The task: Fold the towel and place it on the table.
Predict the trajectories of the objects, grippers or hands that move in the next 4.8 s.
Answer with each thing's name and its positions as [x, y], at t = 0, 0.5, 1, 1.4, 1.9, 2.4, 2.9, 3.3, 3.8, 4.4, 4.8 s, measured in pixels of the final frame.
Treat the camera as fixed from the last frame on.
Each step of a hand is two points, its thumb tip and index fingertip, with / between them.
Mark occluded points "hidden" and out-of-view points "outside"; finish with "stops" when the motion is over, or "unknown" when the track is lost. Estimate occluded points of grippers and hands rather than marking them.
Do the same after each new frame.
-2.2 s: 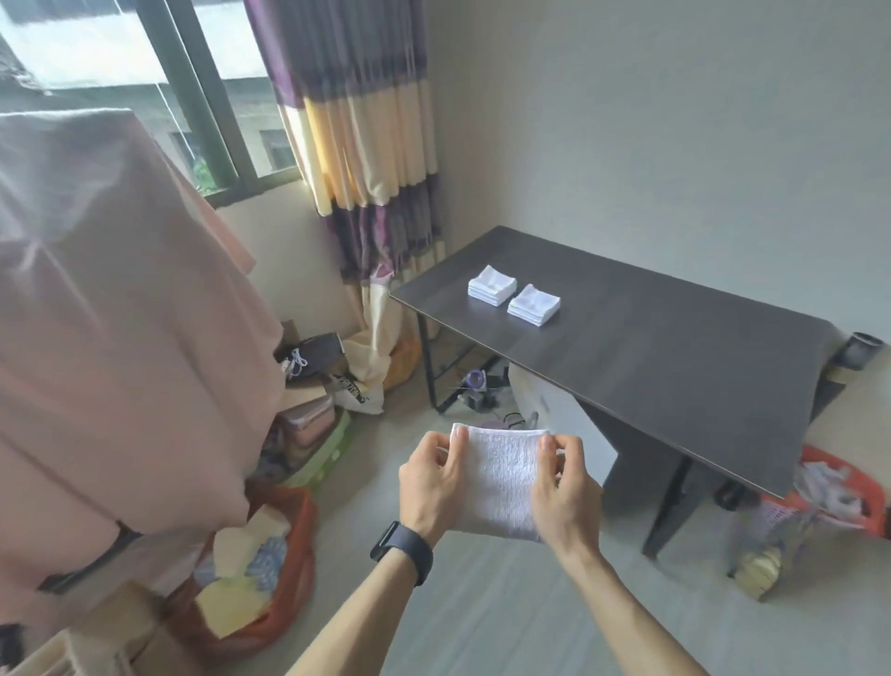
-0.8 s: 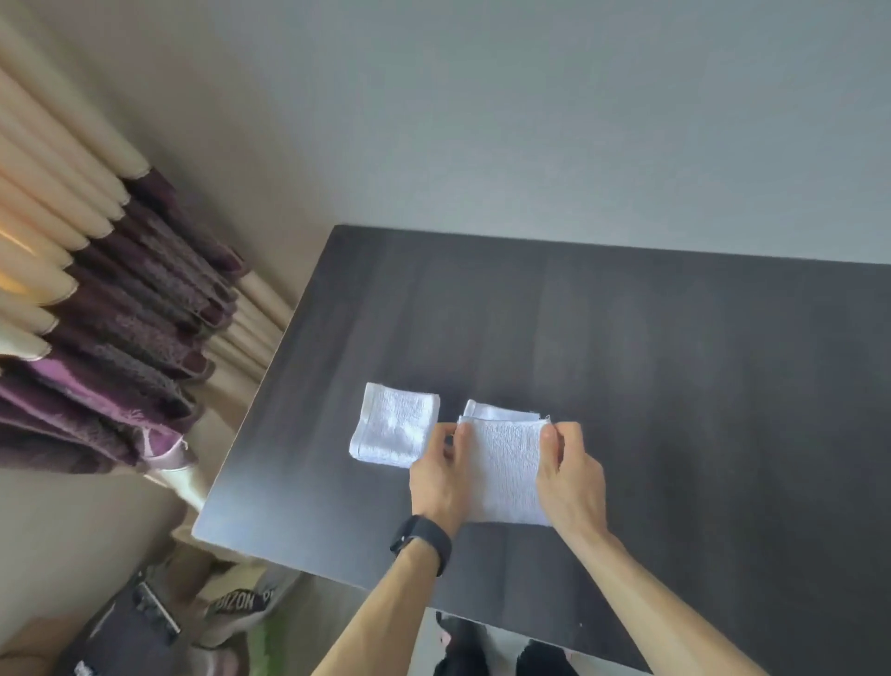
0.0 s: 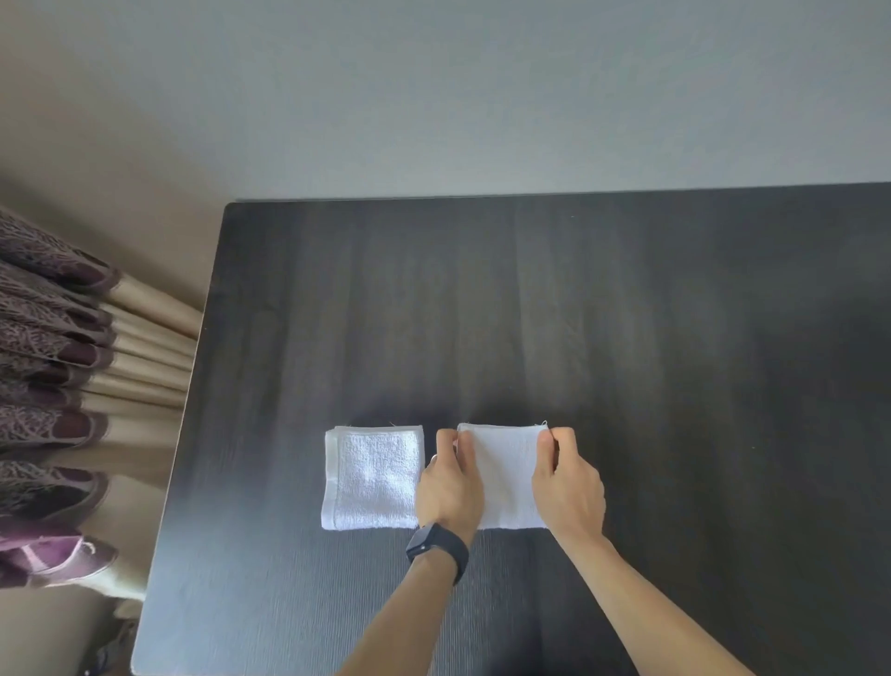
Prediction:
left hand: [462, 432]/[464, 449] [486, 452]/[467, 427] [496, 463]/[481, 414] [504, 459]/[490, 411] outside unknown
right hand: [550, 436]/[548, 448] [560, 457]/[568, 453] [522, 459]/[534, 422] [534, 465]/[542, 421] outside unknown

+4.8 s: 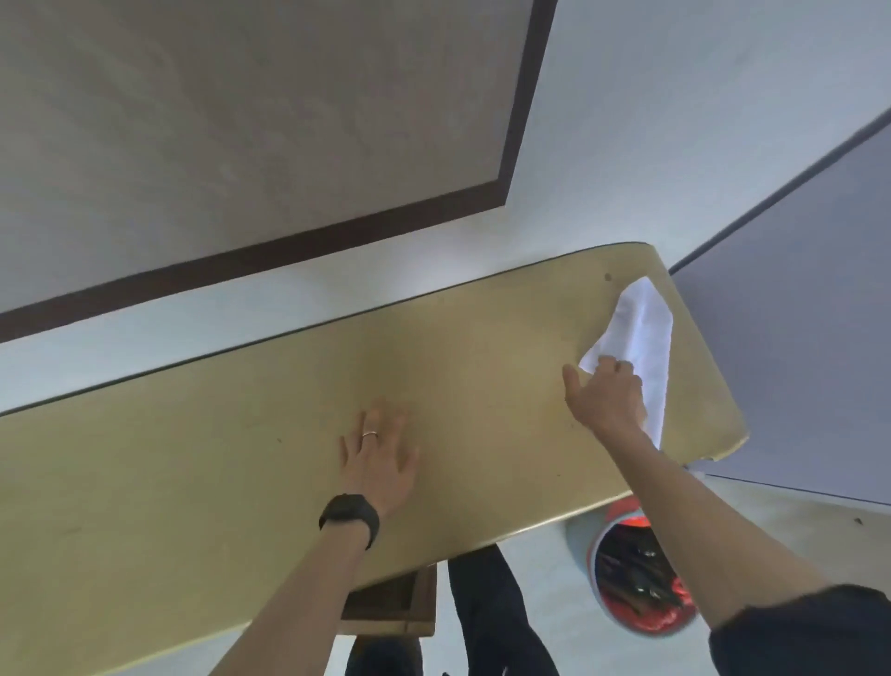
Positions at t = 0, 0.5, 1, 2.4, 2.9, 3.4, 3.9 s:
white towel: [639, 346] [469, 396] [323, 526] [319, 543] [318, 517] [323, 514] [315, 515]
left hand: [415, 443]/[400, 403] [423, 444]/[422, 384] [239, 523]/[254, 515] [215, 663]/[220, 653] [212, 515]/[219, 506] [217, 501]/[224, 499] [219, 501]/[219, 498]
right hand: [571, 365]/[603, 366] [493, 440]/[486, 449] [394, 495]/[372, 481] [414, 602]/[406, 595] [373, 459]/[371, 456] [380, 453]/[380, 453] [336, 520]/[341, 500]

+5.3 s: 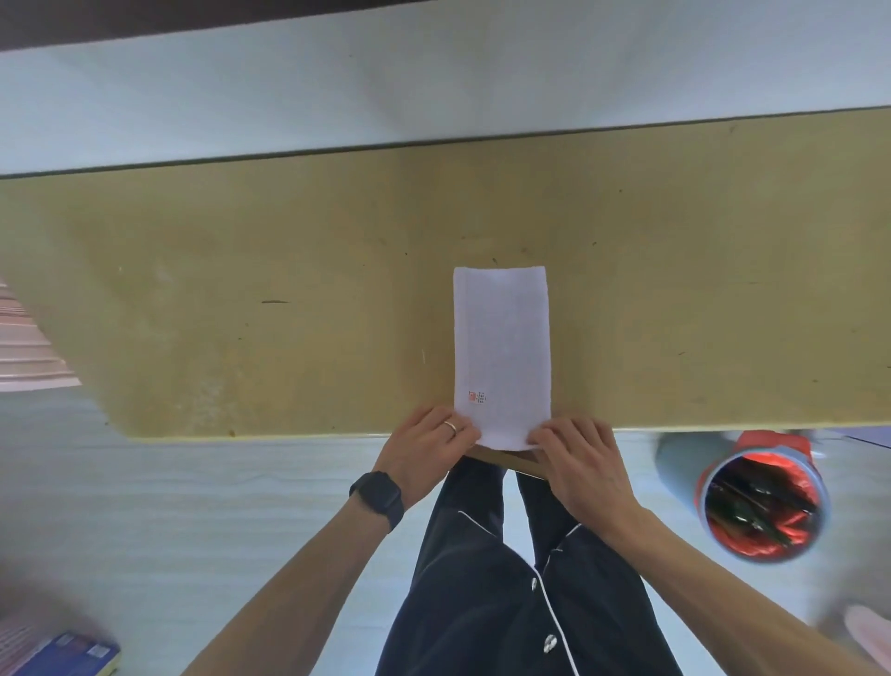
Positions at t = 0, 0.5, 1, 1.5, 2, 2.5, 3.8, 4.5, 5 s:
white towel: [503, 357] [505, 329] [502, 323] [502, 322] [506, 322] [517, 255] outside outside outside
left hand: [449, 432]/[467, 434] [472, 304]/[468, 295] [464, 270]/[467, 269] [467, 262]/[465, 267] [471, 290]/[451, 292] [480, 242]/[474, 235] outside outside outside
right hand: [543, 442]/[540, 441] [544, 303]/[543, 305] [547, 273]/[545, 286] [550, 268]/[553, 288] [531, 290]/[554, 287] [566, 255]/[562, 257] outside outside outside

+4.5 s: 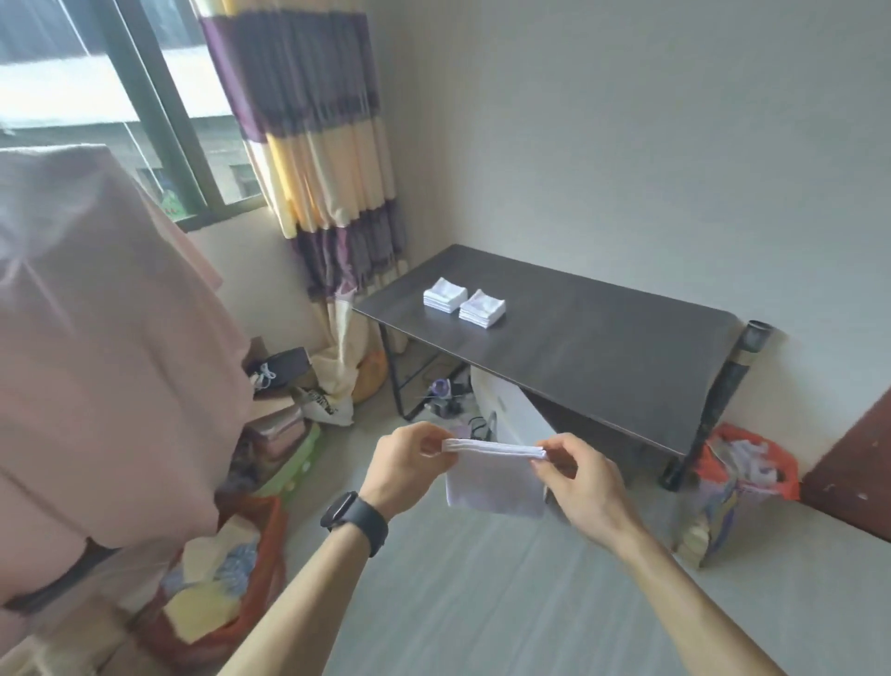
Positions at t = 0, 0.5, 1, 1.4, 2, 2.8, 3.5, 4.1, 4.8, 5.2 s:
white towel: [483, 304] [483, 304] [483, 304] [483, 304] [483, 304] [483, 304] [483, 304] [473, 306] [475, 301] [474, 282]
white towel: [496, 475] [431, 334] [418, 289] [426, 295] [444, 301] [444, 307] [444, 307] [448, 305] [449, 303] [450, 284]
stack of folded white towels: [444, 295] [444, 295] [444, 295] [444, 295] [444, 295] [444, 295] [444, 295] [446, 297] [447, 295] [448, 278]
stack of folded white towels: [482, 312] [482, 312] [482, 312] [482, 312] [482, 312] [482, 312] [482, 312] [473, 311] [475, 305] [475, 285]
left hand: [454, 456]/[455, 447] [404, 320]/[403, 317] [400, 261]/[399, 268] [413, 265]/[413, 270] [437, 270]/[436, 275] [439, 286]/[445, 279] [437, 286]/[431, 283] [441, 287]/[441, 289] [431, 298]/[447, 285] [436, 281]/[449, 269]
right hand: [535, 461]/[533, 458] [451, 313]/[450, 309] [434, 270]/[436, 274] [443, 269]/[440, 274] [461, 278]/[459, 286] [449, 283]/[460, 286] [486, 296]/[504, 305] [474, 305]/[484, 311] [469, 314]/[477, 298] [468, 293]/[475, 280]

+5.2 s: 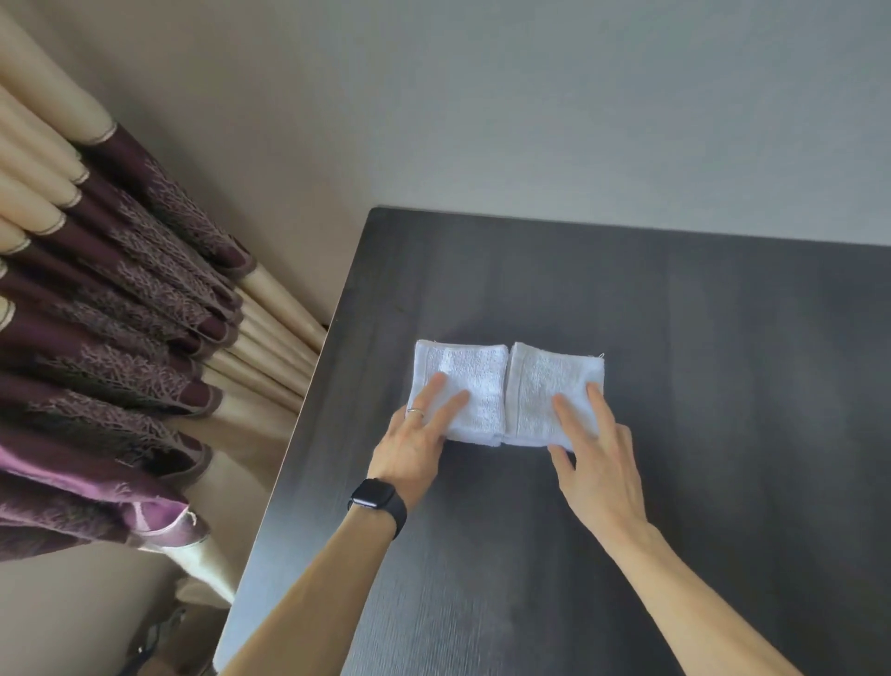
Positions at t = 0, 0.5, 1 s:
white towel: [553, 396] [493, 255] [489, 223]
white towel: [459, 392] [422, 262] [425, 231]
stack of folded white towels: [459, 396] [418, 259] [421, 226]
stack of folded white towels: [553, 400] [494, 261] [490, 228]
left hand: [434, 432]/[466, 391] [400, 287]/[421, 247] [395, 254]/[424, 214]
right hand: [559, 450]/[558, 399] [502, 293]/[497, 253] [495, 254]/[495, 214]

